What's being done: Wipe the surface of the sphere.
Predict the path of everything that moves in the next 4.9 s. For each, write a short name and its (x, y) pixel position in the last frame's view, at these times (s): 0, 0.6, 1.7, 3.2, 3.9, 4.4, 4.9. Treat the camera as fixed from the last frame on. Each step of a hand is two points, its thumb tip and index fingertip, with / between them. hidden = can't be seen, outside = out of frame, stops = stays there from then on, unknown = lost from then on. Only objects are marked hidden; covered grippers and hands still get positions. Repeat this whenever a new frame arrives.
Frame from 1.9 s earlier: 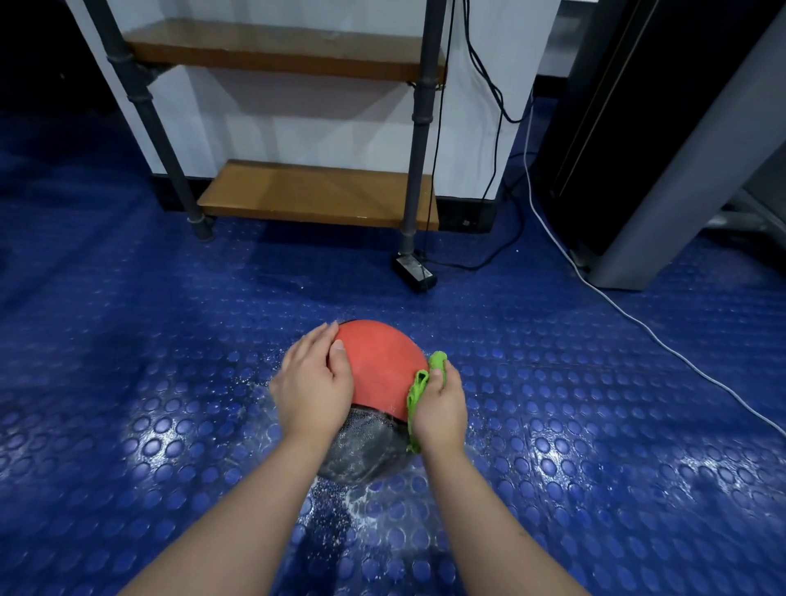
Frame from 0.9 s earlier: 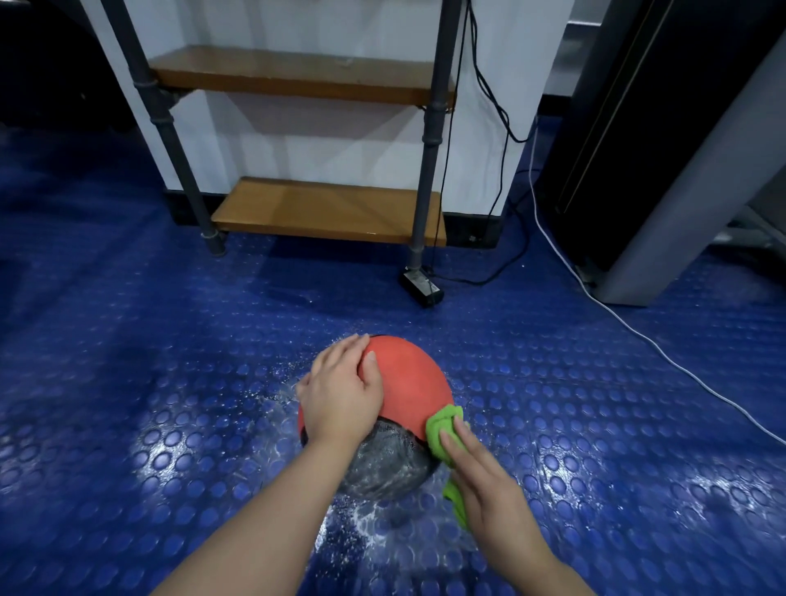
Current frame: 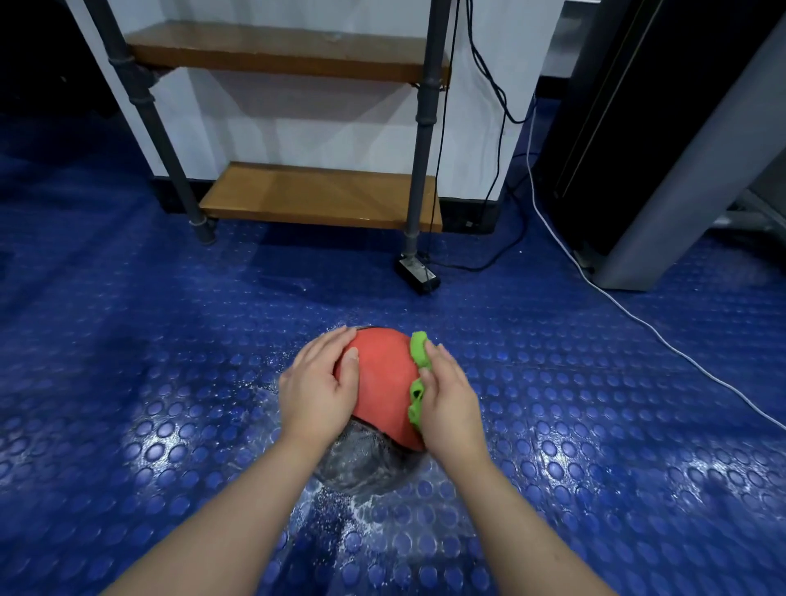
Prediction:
red and black medicine ball: (368, 410) (356, 415) (373, 434) (386, 427) (381, 417) (373, 407) (376, 408)
green cloth: (419, 379) (433, 387) (433, 404) (416, 390) (443, 398) (410, 427) (437, 443)
left hand: (351, 347)/(356, 328) (303, 389)/(309, 399) (361, 395)/(360, 359) (390, 376)/(391, 347) (373, 359)/(366, 333) (353, 339)/(350, 320) (359, 343)/(355, 322)
right hand: (423, 367)/(421, 337) (423, 360)/(418, 345) (437, 372)/(436, 357) (418, 389)/(411, 354) (452, 373)/(453, 350) (408, 472)/(397, 413) (457, 479)/(429, 435)

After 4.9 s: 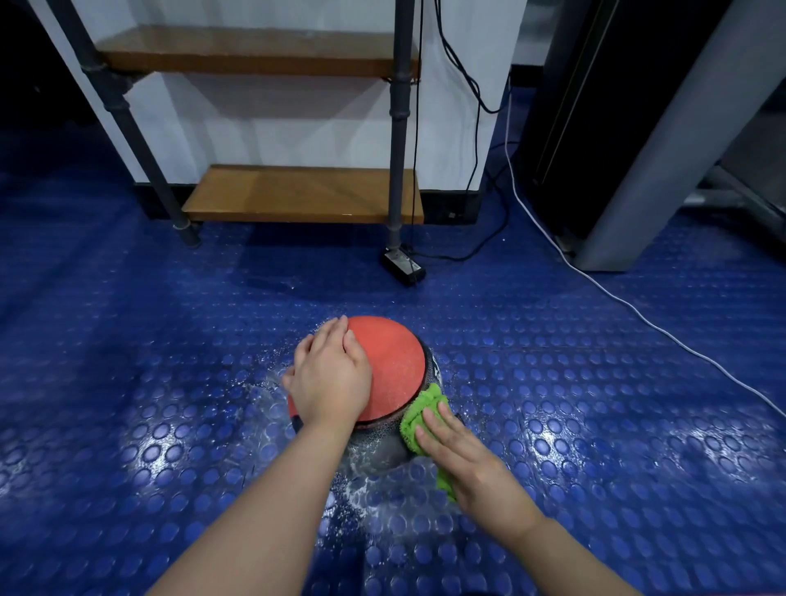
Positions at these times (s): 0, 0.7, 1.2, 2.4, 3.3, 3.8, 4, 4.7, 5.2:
red and black medicine ball: (365, 394) (362, 402) (363, 415) (378, 415) (334, 422) (359, 436) (368, 437) (363, 402) (385, 419)
green cloth: (424, 424) (385, 364) (389, 377) (420, 367) (413, 389) (437, 451) (430, 488) (436, 388) (453, 400)
left hand: (344, 333)/(340, 313) (340, 350)/(337, 327) (353, 378)/(355, 352) (380, 379)/(374, 352) (299, 375)/(285, 345) (353, 368)/(339, 343) (344, 349)/(351, 347) (317, 375)/(302, 359) (333, 373)/(315, 365)
right hand: (445, 457)/(415, 416) (389, 346)/(392, 320) (398, 359)/(391, 332) (431, 346)/(417, 341) (414, 360)/(411, 345) (450, 422)/(445, 401) (454, 463)/(460, 434) (439, 364)/(431, 347) (463, 375)/(456, 358)

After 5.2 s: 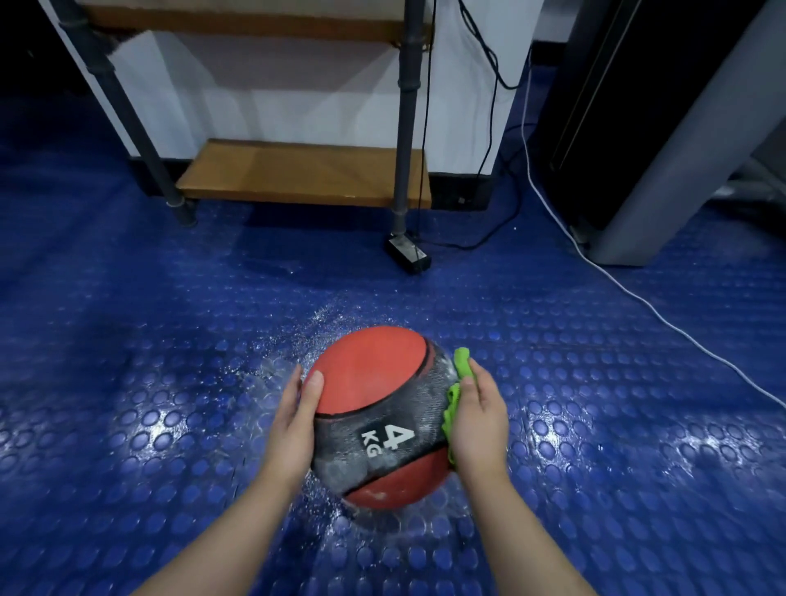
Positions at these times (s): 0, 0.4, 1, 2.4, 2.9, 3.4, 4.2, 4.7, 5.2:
red and black medicine ball: (381, 418) (367, 411) (369, 393) (368, 396) (330, 410) (350, 410) (357, 411) (377, 408) (379, 403)
green cloth: (456, 399) (417, 374) (422, 346) (423, 357) (358, 385) (395, 394) (379, 383) (399, 367) (395, 362)
left hand: (326, 368)/(309, 356) (361, 389)/(356, 346) (345, 354)/(354, 324) (348, 373)/(352, 336) (292, 356)/(304, 330) (344, 349)/(353, 321) (350, 347)/(366, 322) (369, 360)/(372, 335) (368, 359)/(369, 330)
right hand: (467, 373)/(460, 354) (428, 348)/(428, 329) (435, 325)/(436, 290) (432, 326)/(426, 313) (363, 387)/(357, 340) (400, 398)/(396, 356) (374, 391)/(376, 347) (407, 356)/(409, 324) (399, 342)/(400, 316)

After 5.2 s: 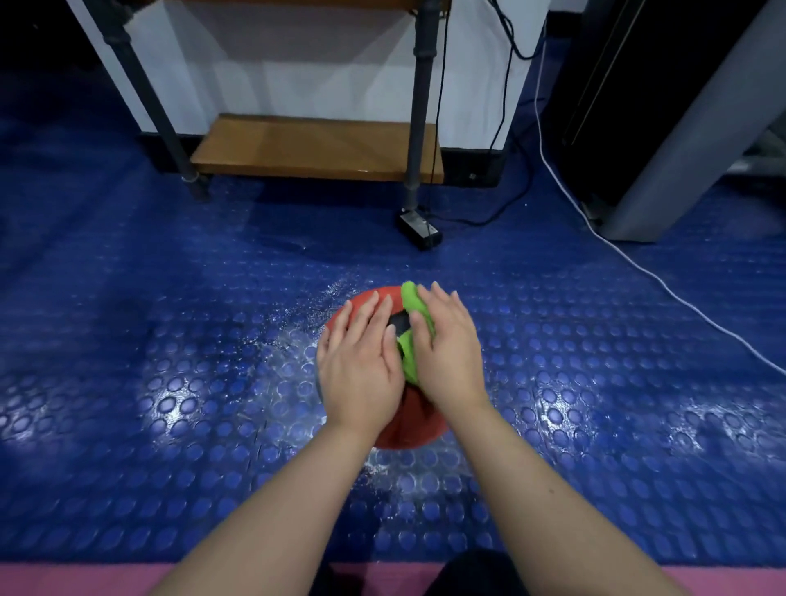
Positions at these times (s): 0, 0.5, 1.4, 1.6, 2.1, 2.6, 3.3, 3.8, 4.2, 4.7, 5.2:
red and black medicine ball: (397, 367) (398, 363) (388, 359) (383, 364) (352, 383) (350, 370) (338, 387) (395, 385) (395, 376) (396, 364) (399, 361)
green cloth: (411, 329) (413, 320) (416, 322) (430, 327) (381, 362) (381, 355) (384, 342) (439, 357) (415, 339) (407, 340) (412, 345)
left hand: (387, 325)/(386, 299) (389, 331)/(387, 300) (363, 318)/(373, 294) (346, 331)/(358, 304) (345, 327)/(330, 299) (333, 295)/(319, 285) (281, 340)/(303, 350) (360, 315)/(365, 329) (388, 333)/(392, 305) (377, 304)/(382, 287) (381, 301)/(381, 285)
right hand: (416, 309)/(416, 286) (423, 299)/(417, 283) (426, 309)/(424, 288) (438, 301)/(432, 287) (384, 366)/(377, 326) (380, 359)/(379, 320) (388, 311)/(380, 303) (450, 335)/(447, 308) (418, 333)/(407, 306) (405, 348)/(395, 315) (413, 354)/(409, 315)

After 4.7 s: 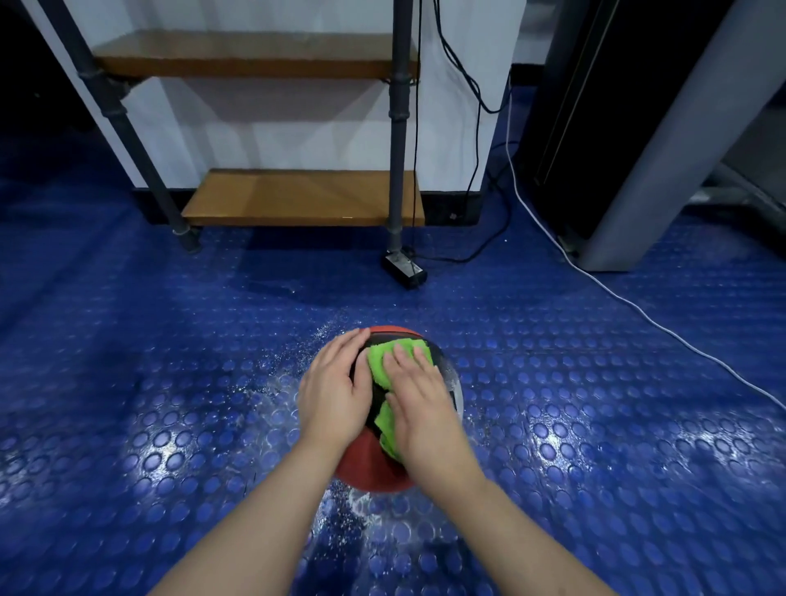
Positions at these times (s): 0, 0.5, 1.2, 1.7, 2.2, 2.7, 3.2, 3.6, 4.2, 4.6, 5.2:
red and black medicine ball: (384, 408) (386, 405) (369, 403) (362, 403) (373, 401) (381, 404) (385, 403) (384, 404) (370, 399) (353, 406) (356, 413)
green cloth: (393, 383) (398, 389) (395, 380) (388, 404) (382, 364) (387, 370) (394, 349) (416, 348) (412, 363) (373, 384) (427, 388)
left hand: (362, 349)/(368, 331) (367, 347)/(367, 329) (328, 357)/(331, 337) (310, 361)/(315, 343) (337, 355)/(338, 338) (355, 351)/(359, 334) (367, 350)/(367, 332) (357, 356)/(357, 338) (320, 358)/(322, 342) (301, 369)/(307, 349) (307, 405)/(307, 388)
right hand: (392, 393)/(381, 359) (399, 398)/(395, 358) (400, 378)/(400, 342) (389, 416)/(390, 370) (387, 342)/(382, 320) (383, 389)/(376, 352) (402, 352)/(390, 333) (418, 314)/(408, 317) (425, 343)/(413, 333) (376, 390)/(369, 352) (427, 356)/(416, 350)

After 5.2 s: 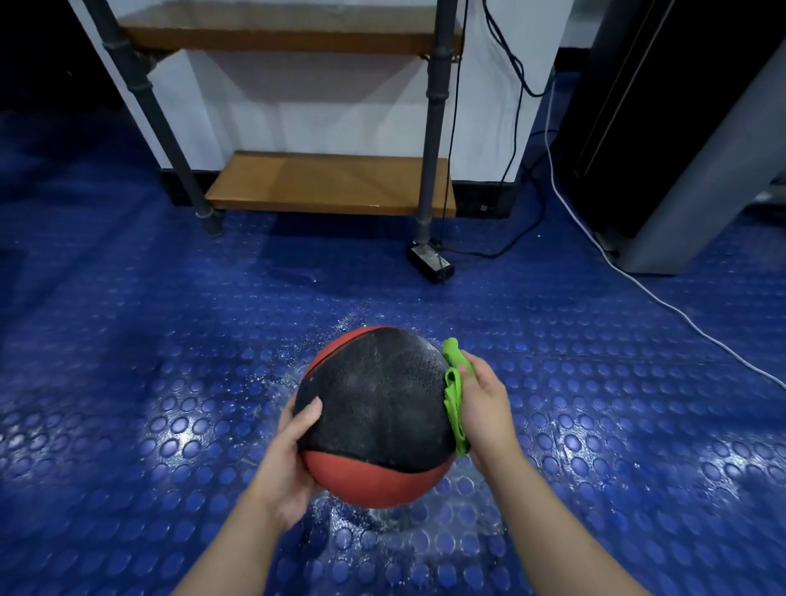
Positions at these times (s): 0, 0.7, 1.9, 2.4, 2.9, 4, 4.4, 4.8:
red and black medicine ball: (378, 417) (420, 425) (417, 413) (421, 416) (419, 420) (425, 426) (430, 427) (445, 429)
green cloth: (456, 393) (491, 422) (478, 366) (424, 336) (428, 352) (439, 351) (474, 373) (460, 365)
left hand: (327, 405)/(327, 385) (417, 357)/(415, 320) (411, 351)/(411, 335) (409, 365)/(408, 329) (403, 376)/(404, 342) (407, 379)/(410, 349) (419, 384)/(418, 355) (449, 387)/(429, 343)
right hand: (457, 360)/(444, 352) (505, 404)/(508, 367) (529, 352)/(513, 338) (426, 342)/(424, 313) (426, 365)/(420, 327) (433, 346)/(431, 321) (479, 337)/(465, 345) (463, 337)/(453, 319)

